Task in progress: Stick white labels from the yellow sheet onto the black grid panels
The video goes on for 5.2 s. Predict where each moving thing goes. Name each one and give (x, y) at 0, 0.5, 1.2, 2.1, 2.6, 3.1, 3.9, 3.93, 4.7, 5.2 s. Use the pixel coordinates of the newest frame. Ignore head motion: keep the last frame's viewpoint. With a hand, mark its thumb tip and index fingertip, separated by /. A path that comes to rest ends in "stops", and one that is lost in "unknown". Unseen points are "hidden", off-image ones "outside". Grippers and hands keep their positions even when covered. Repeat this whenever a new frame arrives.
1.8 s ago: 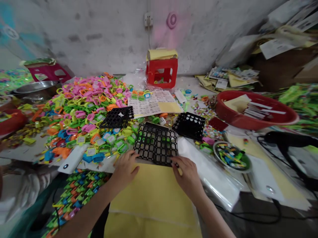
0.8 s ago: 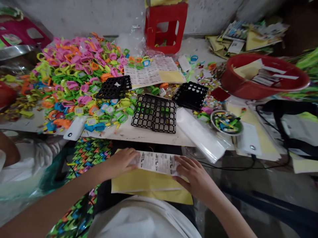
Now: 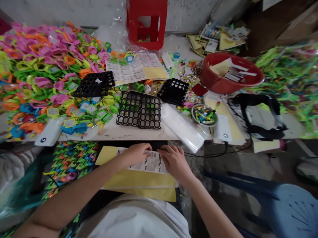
yellow label backing sheet: (138, 171) (137, 170) (137, 170) (135, 164) (139, 148) (139, 148) (139, 148) (139, 148) (134, 167) (130, 171)
white printed label: (163, 163) (193, 152) (164, 161) (156, 106) (151, 101) (151, 103) hidden hidden (152, 102) (152, 102)
white printed label: hidden hidden hidden hidden hidden hidden hidden hidden (146, 155) (139, 159)
left hand: (151, 153)/(152, 152) (148, 151)/(148, 153) (151, 153)/(147, 153) (149, 149)/(152, 137) (147, 116)/(150, 101) (148, 119)/(149, 109) (149, 119)/(151, 112) (149, 119)/(151, 112) (128, 160)/(130, 157) (128, 151)/(129, 152)
right hand: (163, 155)/(157, 151) (188, 158)/(188, 159) (170, 161)/(164, 154) (161, 108)/(164, 108) (154, 105)/(156, 102) (155, 101)/(159, 98) (149, 108)/(145, 101) (148, 108)/(144, 102) (151, 155)/(151, 158) (141, 155)/(137, 148)

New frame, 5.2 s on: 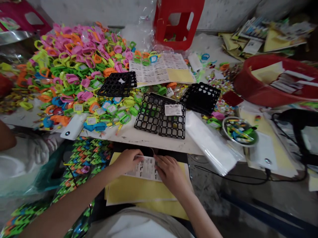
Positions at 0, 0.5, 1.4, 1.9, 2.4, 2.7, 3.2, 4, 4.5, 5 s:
yellow label backing sheet: (145, 181) (148, 181) (150, 161) (150, 161) (150, 161) (150, 161) (150, 161) (146, 165) (143, 174) (147, 177)
white printed label: (155, 169) (208, 159) (155, 104) (152, 105) stops
white printed label: hidden hidden hidden hidden hidden hidden hidden hidden (139, 160) (129, 168)
left hand: (143, 157)/(144, 158) (142, 157)/(144, 157) (150, 99)/(146, 104) (143, 107)/(146, 103) (145, 107)/(146, 104) (145, 107)/(151, 102) (144, 110)/(151, 102) (126, 156)/(132, 148) (124, 159)/(126, 155) (123, 156)/(124, 149)
right hand: (157, 165)/(153, 156) (206, 151)/(205, 147) (160, 104)/(160, 101) (159, 104)/(159, 102) (159, 104)/(159, 102) (158, 105)/(161, 100) (153, 113)/(155, 103) (155, 160)/(154, 157) (144, 165)/(144, 163) (127, 162)/(124, 155)

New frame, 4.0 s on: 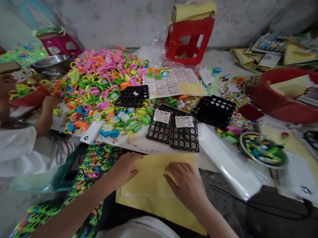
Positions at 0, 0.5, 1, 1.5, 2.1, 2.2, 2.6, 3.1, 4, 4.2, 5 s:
yellow label backing sheet: (157, 176) (152, 185) (156, 189) (151, 185) (178, 184) stops
black grid panel: (184, 132) (184, 132) (184, 132) (184, 132) (187, 133) (187, 133) (187, 132) (200, 128) (245, 123) (232, 132) (213, 134)
black grid panel: (160, 125) (160, 125) (160, 125) (160, 125) (164, 125) (162, 126) (180, 131) (197, 128) (201, 128) (194, 130) (190, 134)
white printed label: hidden (149, 170) (138, 177) (184, 175) (206, 128) (215, 124) (211, 124) (228, 125) (284, 131) (282, 124) (275, 122)
left hand: (136, 165)/(143, 157) (134, 167)/(136, 163) (134, 164)/(135, 157) (132, 162)/(137, 161) (156, 130)/(152, 122) (157, 129)/(153, 124) (185, 135)/(182, 129) (183, 150)/(193, 133) (190, 133)/(182, 122) (183, 134)/(180, 123) (179, 139)/(178, 128)
right hand: (166, 172)/(164, 169) (154, 176)/(153, 174) (137, 171)/(135, 164) (192, 176)/(188, 169) (196, 142)/(216, 130) (198, 141)/(222, 131) (191, 140)/(217, 128) (218, 135)/(251, 131) (238, 141)/(302, 135) (240, 138)/(294, 131) (240, 136)/(284, 132)

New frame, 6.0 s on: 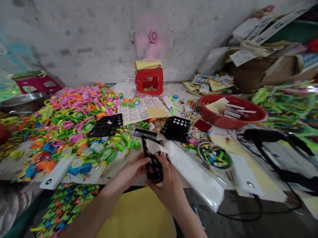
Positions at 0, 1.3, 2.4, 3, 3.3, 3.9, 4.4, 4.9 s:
black grid panel: (158, 161) (193, 161) (183, 162) (187, 159) (185, 159) (162, 157) (165, 161) (178, 149)
black grid panel: (151, 160) (162, 160) (161, 161) (160, 161) (157, 160) (157, 159) (157, 159) (140, 148)
white printed label: hidden (182, 146) (166, 147) (171, 145) (169, 145) hidden hidden hidden
white printed label: hidden hidden hidden hidden (149, 149) hidden hidden (138, 137)
white printed label: (153, 146) hidden (195, 151) (175, 153) (168, 153) (154, 155) (176, 140) (204, 138)
left hand: (149, 158)/(152, 153) (163, 162)/(165, 150) (161, 146)/(162, 144) (156, 142)/(158, 148) (168, 157)/(167, 152) unknown
right hand: (153, 179)/(164, 152) (197, 167)/(205, 161) (179, 172)/(200, 156) (186, 168)/(193, 158) (184, 166)/(191, 157) (171, 169)/(159, 151) (169, 160)/(182, 143) (182, 153)/(212, 145)

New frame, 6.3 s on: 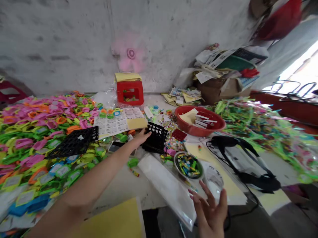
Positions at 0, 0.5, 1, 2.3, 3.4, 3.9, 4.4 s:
black grid panel: (71, 144) (74, 141) (62, 142) (99, 179) (93, 198) (76, 198) (115, 189)
black grid panel: hidden hidden (85, 129) (114, 160) (109, 167) stops
white printed label: (214, 178) (187, 176) (160, 174) (157, 162) (129, 157) (140, 156) (152, 156)
small white paper scrap: (80, 138) (79, 137) hidden (115, 171) hidden (71, 204) (11, 202)

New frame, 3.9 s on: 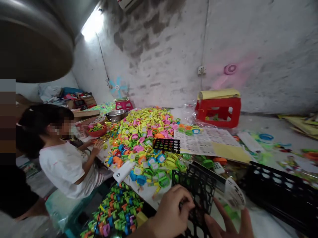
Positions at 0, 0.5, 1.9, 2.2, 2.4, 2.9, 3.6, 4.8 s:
black grid panel: (193, 205) (233, 231) hidden hidden hidden (235, 195) (226, 214) (223, 220)
black grid panel: (199, 185) (199, 185) (199, 185) (199, 185) (199, 185) (199, 185) (192, 185) (192, 188)
white printed label: (279, 214) (317, 233) outside outside hidden (290, 205) (258, 220) (220, 195)
small white paper scrap: (182, 205) (145, 173) hidden hidden hidden hidden hidden hidden
left hand: (191, 204)/(194, 206) (145, 172)/(145, 173) outside unknown

